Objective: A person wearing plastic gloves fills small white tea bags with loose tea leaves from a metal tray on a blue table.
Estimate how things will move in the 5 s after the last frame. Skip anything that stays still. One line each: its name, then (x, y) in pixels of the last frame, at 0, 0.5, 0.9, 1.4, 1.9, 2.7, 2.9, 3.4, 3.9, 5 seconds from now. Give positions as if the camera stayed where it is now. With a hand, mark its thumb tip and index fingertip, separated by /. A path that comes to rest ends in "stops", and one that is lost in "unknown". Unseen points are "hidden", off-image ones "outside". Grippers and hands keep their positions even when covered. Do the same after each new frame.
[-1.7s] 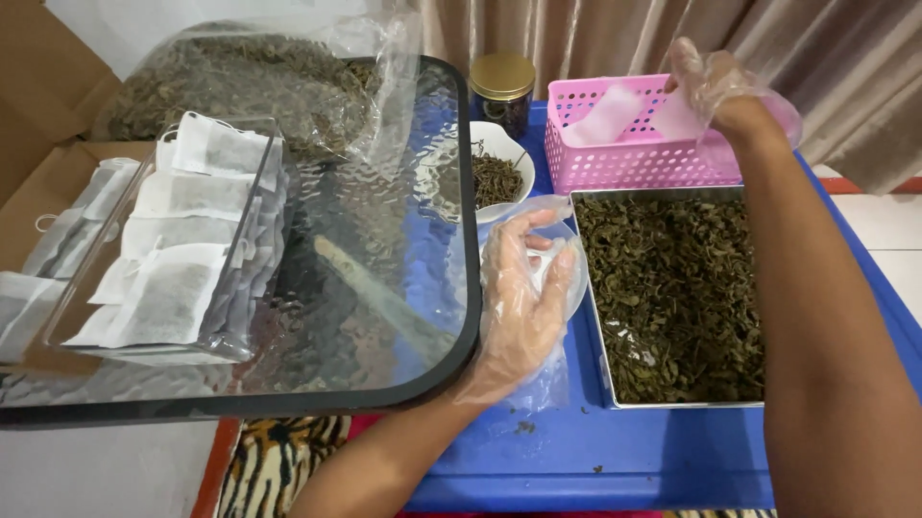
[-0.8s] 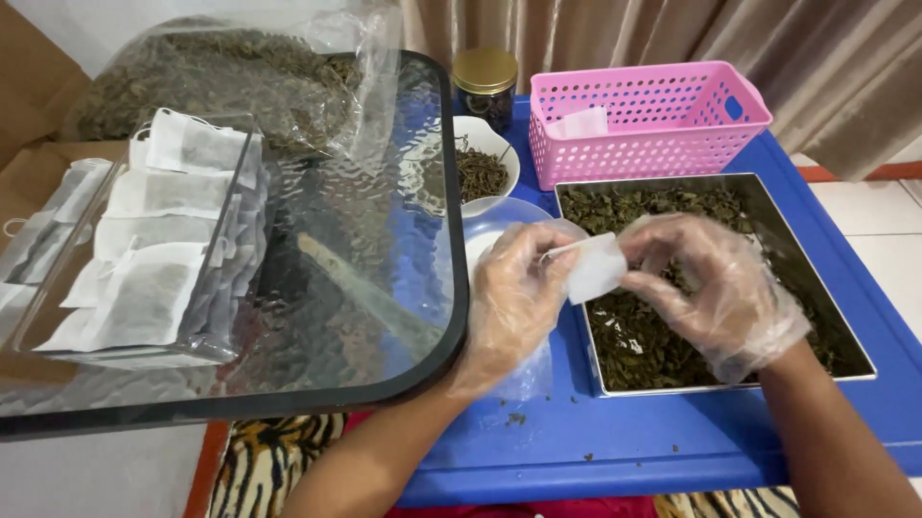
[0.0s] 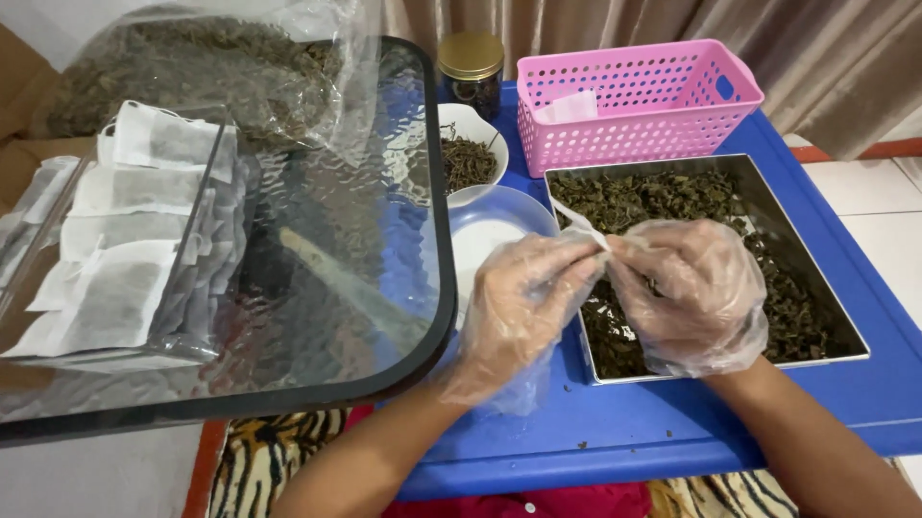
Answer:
small white tea bag: (582, 227) (593, 217) (601, 220) (585, 241) (575, 239) (594, 261) (604, 271) (607, 273) (583, 247) (568, 234)
left hand: (600, 267)/(600, 243) (584, 257)/(583, 248) (582, 257)/(585, 246) (583, 260)/(584, 248) (596, 259)/(596, 257) (597, 275)/(592, 267) (616, 305)/(600, 248) (578, 280)/(593, 269) (593, 272)/(577, 226) (582, 257)/(558, 213)
right hand: (618, 256)/(620, 242) (596, 258)/(602, 253) (594, 259)/(598, 249) (613, 254)/(609, 258) (606, 256)/(617, 243) (611, 256)/(621, 261) (613, 270)/(623, 267) (617, 273)/(614, 273) (686, 251)/(683, 222) (708, 228)/(685, 218)

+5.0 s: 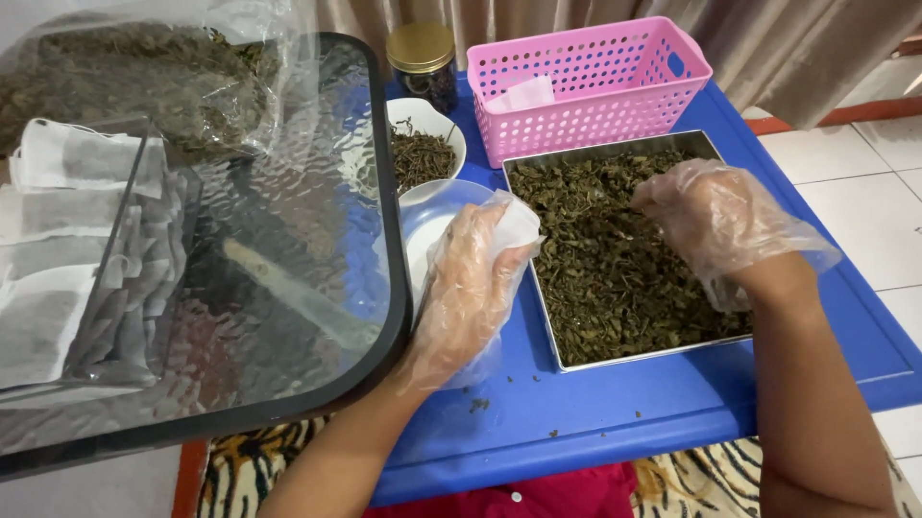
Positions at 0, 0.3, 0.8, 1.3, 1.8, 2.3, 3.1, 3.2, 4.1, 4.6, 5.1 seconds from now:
small white tea bag: (516, 226) (520, 228) (522, 229) (558, 263) (562, 265) (563, 265) (560, 266) (560, 267) (563, 275) (551, 265) (557, 280)
pinch of dried tea leaves: hidden hidden (632, 224) (609, 235) (592, 231) (612, 210) (579, 259) (579, 260) (574, 263) hidden hidden
left hand: (531, 249)/(505, 206) (534, 250)/(511, 207) (534, 253)/(515, 208) (527, 271)/(555, 264) (563, 296)/(539, 252) (563, 283)/(551, 234) (559, 276)/(546, 236) (562, 280)/(542, 240) (570, 280)/(554, 265) (579, 287)/(552, 256) (557, 258)/(550, 259)
right hand: (662, 208)/(640, 200) (605, 266)/(587, 230) (627, 228)/(631, 216) (611, 234)/(607, 229) (595, 240)/(598, 229) (613, 219)/(615, 212) (589, 267)/(584, 261) (584, 261)/(580, 259) (574, 256)/(571, 247) (557, 278)/(560, 264) (572, 260)/(570, 260)

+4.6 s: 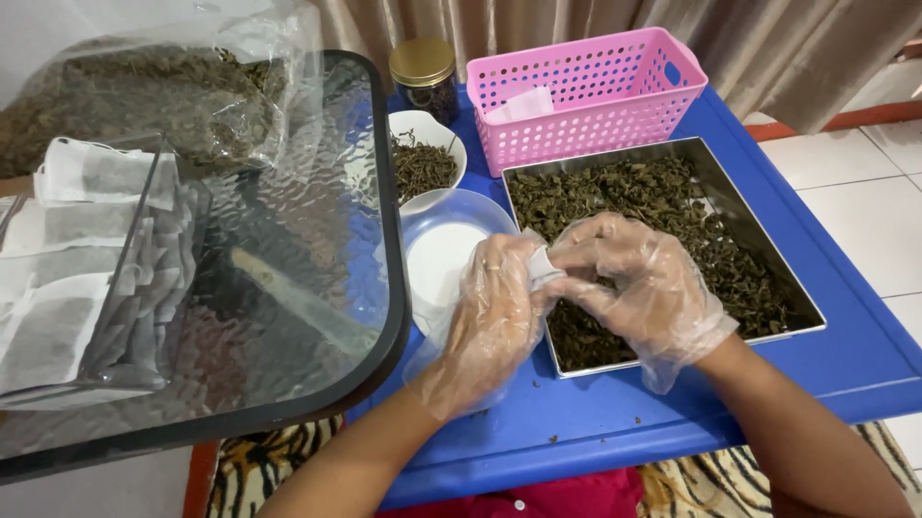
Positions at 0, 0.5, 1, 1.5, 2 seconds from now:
left hand: (570, 289)/(544, 259) (550, 261)/(544, 262) (563, 265)/(551, 250) (555, 283)/(555, 263) (537, 273)/(532, 241)
right hand: (550, 281)/(552, 266) (563, 263)/(562, 262) (566, 263)/(574, 264) (572, 272)/(575, 275) (630, 255)/(616, 248)

